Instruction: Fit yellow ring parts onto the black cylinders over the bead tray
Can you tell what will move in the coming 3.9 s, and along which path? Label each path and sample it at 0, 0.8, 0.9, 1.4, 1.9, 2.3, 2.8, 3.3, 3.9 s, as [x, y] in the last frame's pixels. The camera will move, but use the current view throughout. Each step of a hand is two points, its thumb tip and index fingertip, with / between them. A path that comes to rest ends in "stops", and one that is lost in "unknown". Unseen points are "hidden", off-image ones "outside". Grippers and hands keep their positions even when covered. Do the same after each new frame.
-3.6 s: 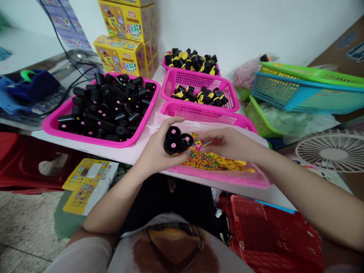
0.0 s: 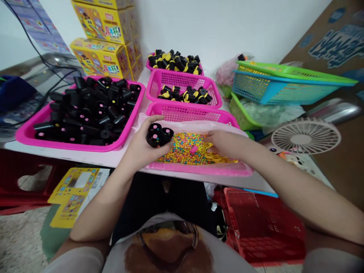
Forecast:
black cylinder with pink dot: [167, 133] [193, 147] [191, 150] [190, 152] stops
black cylinder with pink dot: [155, 128] [180, 139] [179, 139] [178, 142] [177, 143] [178, 143] [174, 141] [177, 142] [174, 142]
black cylinder with pink dot: [154, 138] [178, 152] [176, 152] [179, 156] [179, 154] [180, 155] [175, 151] [179, 156] [176, 155]
yellow ring part: hidden [204, 144] [205, 153] [194, 147] [190, 145] [189, 146] [188, 145] [191, 147] [187, 148]
left hand: [170, 144]/[164, 121] [193, 160]/[191, 125] [194, 161]/[190, 126] [192, 161]/[188, 124] [193, 160]/[184, 124] [193, 161]/[185, 124] [193, 159]/[184, 123] [195, 161]/[183, 123] [192, 160]/[180, 121]

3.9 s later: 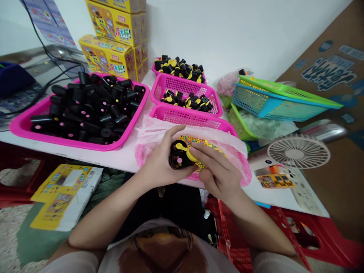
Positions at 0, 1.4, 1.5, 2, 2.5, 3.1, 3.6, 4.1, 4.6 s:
black cylinder with pink dot: [189, 159] [187, 157] [188, 157] [188, 151] hidden hidden hidden hidden hidden
black cylinder with pink dot: [177, 147] [175, 144] [176, 144] [175, 142] [185, 146] [188, 149] [189, 152] [186, 154] [187, 156]
yellow ring part: [191, 154] [188, 151] [189, 151] [189, 143] hidden hidden hidden hidden hidden
yellow ring part: hidden hidden hidden hidden hidden hidden [206, 145] [189, 150] [190, 151]
left hand: [194, 166]/[185, 127] [195, 164]/[183, 124] [195, 164]/[183, 124] [196, 159]/[178, 123] [193, 155]/[184, 128] [196, 158]/[189, 131] [196, 162]/[189, 131] [199, 163]/[185, 125] [199, 167]/[184, 126]
right hand: [195, 171]/[190, 147] [189, 169]/[183, 150] [189, 169]/[181, 150] [190, 159]/[187, 140] [204, 143]/[202, 142] [209, 149]/[201, 149] [217, 149]/[206, 144] [195, 166]/[187, 153] [192, 163]/[191, 151]

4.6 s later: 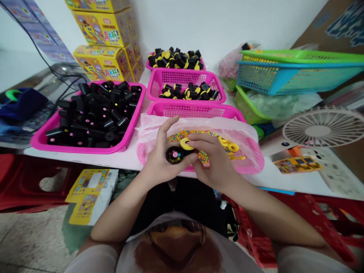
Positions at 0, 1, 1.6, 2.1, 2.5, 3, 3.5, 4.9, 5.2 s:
black cylinder with pink dot: [185, 149] [214, 207] hidden hidden hidden hidden hidden hidden hidden
black cylinder with pink dot: [174, 155] [201, 212] [173, 185] [181, 181] [184, 173] [186, 186] [188, 189] hidden hidden
yellow ring part: [187, 144] [218, 202] hidden hidden hidden hidden hidden hidden hidden
yellow ring part: hidden hidden hidden [216, 143] [193, 165] [190, 181] [188, 179] hidden hidden
left hand: [198, 159]/[178, 119] [210, 213]/[232, 177] [196, 184]/[182, 186] [189, 192]/[179, 174] [195, 178]/[179, 162] [183, 168]/[179, 162] [186, 163]/[187, 165] [134, 102]/[131, 81] [131, 109]/[128, 82]
right hand: [191, 156]/[186, 143] [222, 206]/[203, 196] [211, 79]/[208, 74] [213, 147]/[213, 151] [211, 168]/[198, 164] [184, 193]/[183, 174] [193, 192]/[188, 174] [210, 211]/[200, 208] [204, 207]/[193, 204]

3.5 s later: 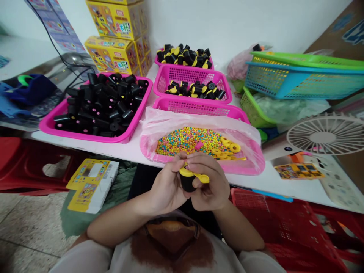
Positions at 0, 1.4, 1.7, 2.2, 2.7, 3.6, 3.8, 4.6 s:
bunch of black cylinders: hidden hidden hidden hidden [100, 47] [116, 88] [120, 95] [183, 136]
left hand: [188, 156]/[188, 159] [141, 95]/[139, 74] [137, 103]/[136, 75] [134, 95]/[135, 87] [120, 55]/[118, 57] [136, 92]/[129, 94] [138, 99]/[130, 101] [191, 130]/[189, 124]
right hand: [192, 185]/[189, 166] [207, 207]/[197, 202] [201, 202]/[191, 198] [191, 201]/[183, 200] [184, 204]/[175, 203] [128, 144]/[123, 136] [132, 132]/[128, 131] [190, 145]/[187, 129]

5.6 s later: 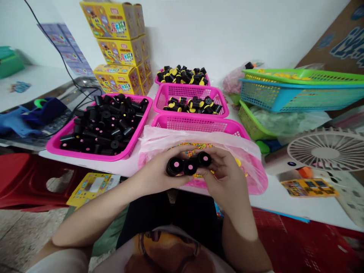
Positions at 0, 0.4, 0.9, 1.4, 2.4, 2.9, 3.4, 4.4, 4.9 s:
bunch of black cylinders: [189, 164] [184, 164] [182, 165] [189, 164] [196, 163] [187, 158] [165, 152] [168, 152] [169, 152]
left hand: [191, 175]/[199, 150] [194, 179]/[197, 147] [195, 180]/[195, 143] [194, 180]/[196, 130] [208, 188]/[208, 148] [195, 173]/[192, 140] [178, 163]/[169, 136] [178, 163]/[173, 146] [179, 163]/[174, 147]
right hand: [199, 167]/[204, 151] [192, 169]/[189, 145] [172, 176]/[169, 158] [179, 162]/[181, 157] [228, 142]/[212, 131] [189, 174]/[191, 152] [201, 162]/[198, 167] [198, 168]/[183, 173] [191, 166]/[184, 163]

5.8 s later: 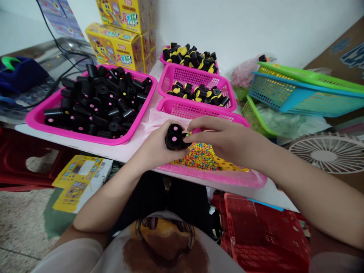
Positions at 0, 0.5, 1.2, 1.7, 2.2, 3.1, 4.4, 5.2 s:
yellow ring part: hidden hidden hidden hidden hidden hidden [223, 158] [201, 155]
small pink scoop: hidden hidden [194, 143] [181, 125] [187, 129] [197, 134] [208, 147] hidden
bunch of black cylinders: [177, 137] [174, 134] [176, 136] [179, 138] [177, 138] [177, 136] [176, 137] [186, 153]
left hand: [186, 150]/[183, 133] [185, 146]/[179, 128] [185, 150]/[180, 132] [186, 153]/[183, 134] [186, 151]/[181, 134] [186, 149]/[182, 131] [185, 150]/[181, 132] [206, 171]/[197, 151]
right hand: [209, 137]/[180, 144] [190, 148]/[183, 155] [192, 146]/[184, 141] [195, 123]/[171, 124] [190, 152]/[186, 157] [197, 139]/[186, 131] [218, 159]/[218, 160] [197, 173]/[197, 149]

